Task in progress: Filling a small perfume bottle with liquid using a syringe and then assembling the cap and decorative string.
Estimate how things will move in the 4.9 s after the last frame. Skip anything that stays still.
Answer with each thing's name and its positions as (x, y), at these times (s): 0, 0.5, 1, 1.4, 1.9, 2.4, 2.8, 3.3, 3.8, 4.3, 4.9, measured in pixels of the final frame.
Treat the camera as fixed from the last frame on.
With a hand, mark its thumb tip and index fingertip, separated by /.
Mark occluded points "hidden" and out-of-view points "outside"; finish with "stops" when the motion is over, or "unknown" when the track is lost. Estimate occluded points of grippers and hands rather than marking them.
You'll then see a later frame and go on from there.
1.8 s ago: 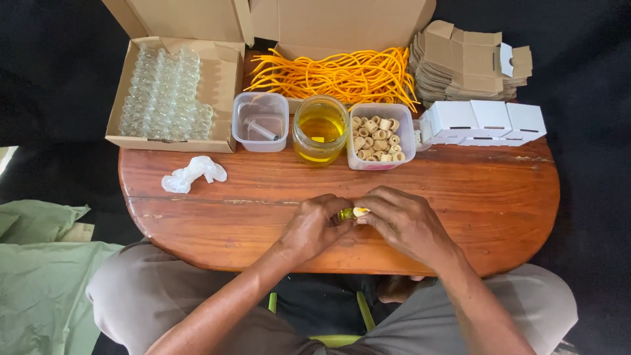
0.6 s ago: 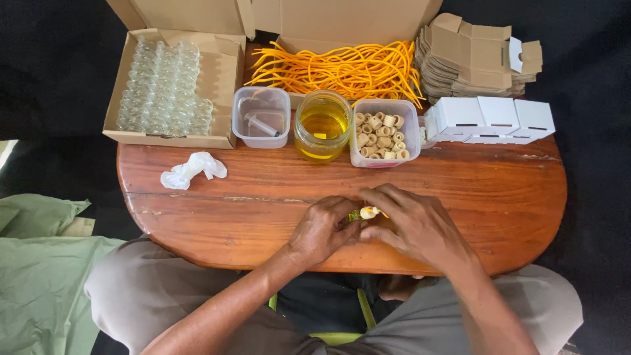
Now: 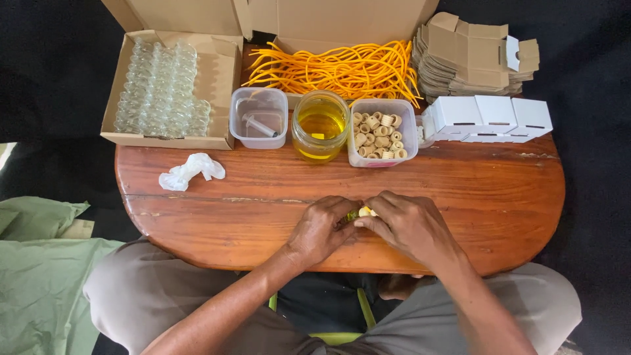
small glass perfume bottle with wooden cap and orange string: (357, 213) (355, 213) (351, 212) (353, 212) (356, 208) (354, 210) (352, 202) (349, 204) (343, 196) (350, 212) (347, 215)
left hand: (360, 223)/(360, 208) (361, 222)/(358, 207) (356, 221)/(353, 208) (356, 220)/(356, 206) (354, 218)/(353, 203) (356, 219)/(355, 205) (353, 213)/(358, 195) (357, 216)/(364, 202) (354, 201)/(358, 194) (360, 223)/(357, 214) (356, 223)/(358, 216)
right hand: (360, 219)/(365, 210) (358, 221)/(365, 210) (358, 209)/(365, 204) (361, 214)/(363, 209) (357, 212)/(358, 201) (358, 211)/(358, 207) (381, 201)/(378, 194) (391, 192)/(398, 207) (434, 170)/(444, 189) (354, 218)/(361, 202) (356, 205)/(369, 212)

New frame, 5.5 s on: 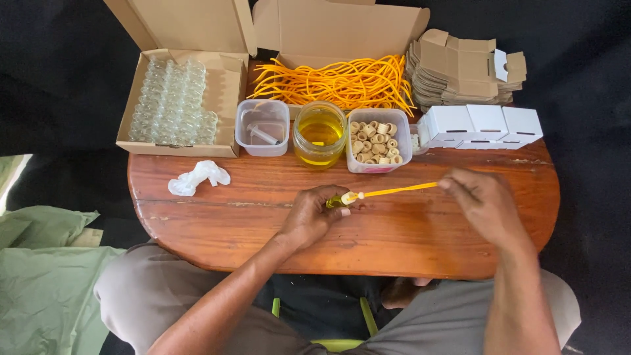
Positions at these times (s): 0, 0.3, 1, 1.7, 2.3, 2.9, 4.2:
small glass perfume bottle with wooden cap and orange string: (340, 201) (343, 206) (358, 214) (359, 202) (357, 210) (351, 214) (350, 208)
crumpled white tissue: (199, 177) (199, 177) (199, 177) (208, 178) (352, 211) (348, 216) (345, 204)
left hand: (350, 211)/(352, 198) (354, 215)/(357, 202) (347, 220)/(363, 206) (207, 187)/(204, 175) (340, 220)/(349, 190) (343, 221)/(346, 206) (345, 212)/(351, 219)
right hand: (442, 181)/(446, 198) (478, 159)/(485, 157) (364, 200)/(357, 196) (361, 202)/(364, 195) (352, 211)/(357, 206) (352, 215)/(353, 209) (360, 200)/(360, 193)

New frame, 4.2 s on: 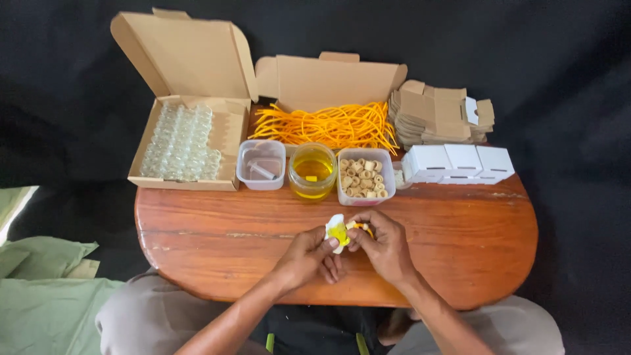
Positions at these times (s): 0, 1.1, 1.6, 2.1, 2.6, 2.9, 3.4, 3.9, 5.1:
small glass perfume bottle with wooden cap and orange string: (341, 234) (334, 229) (338, 225) (334, 241) (330, 240) (336, 235) (339, 227) (346, 230) (315, 211)
crumpled white tissue: (335, 230) (321, 221) (328, 224) (328, 236) (322, 238) (324, 232) (330, 238) (337, 246) hidden
left hand: (337, 237)/(342, 244) (333, 234)/(332, 227) (327, 229)/(335, 214) (328, 224)/(328, 246) (326, 226)/(330, 244) (324, 224)/(334, 230) (340, 235)/(332, 211) (338, 238)/(339, 223) (211, 209)/(199, 189)
right hand: (350, 226)/(350, 219) (347, 236)/(338, 231) (346, 232)/(344, 225) (343, 245)/(340, 242) (339, 246)/(336, 241) (342, 239)/(339, 234) (349, 231)/(347, 223) (353, 229)/(350, 219) (311, 215)/(312, 200)

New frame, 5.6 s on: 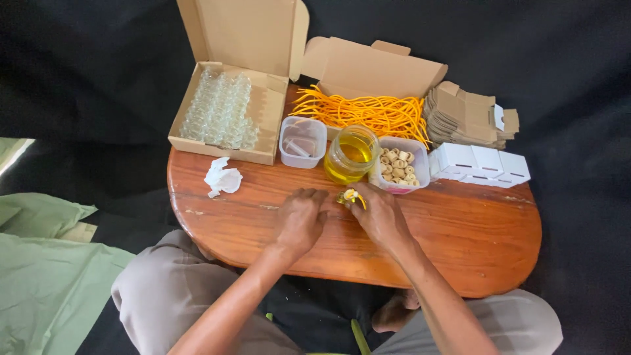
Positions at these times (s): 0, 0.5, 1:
left hand: (324, 213)/(326, 194) (331, 216)/(334, 197) (345, 204)/(341, 194)
right hand: (351, 206)/(346, 189) (386, 220)/(382, 205) (384, 217)/(379, 210)

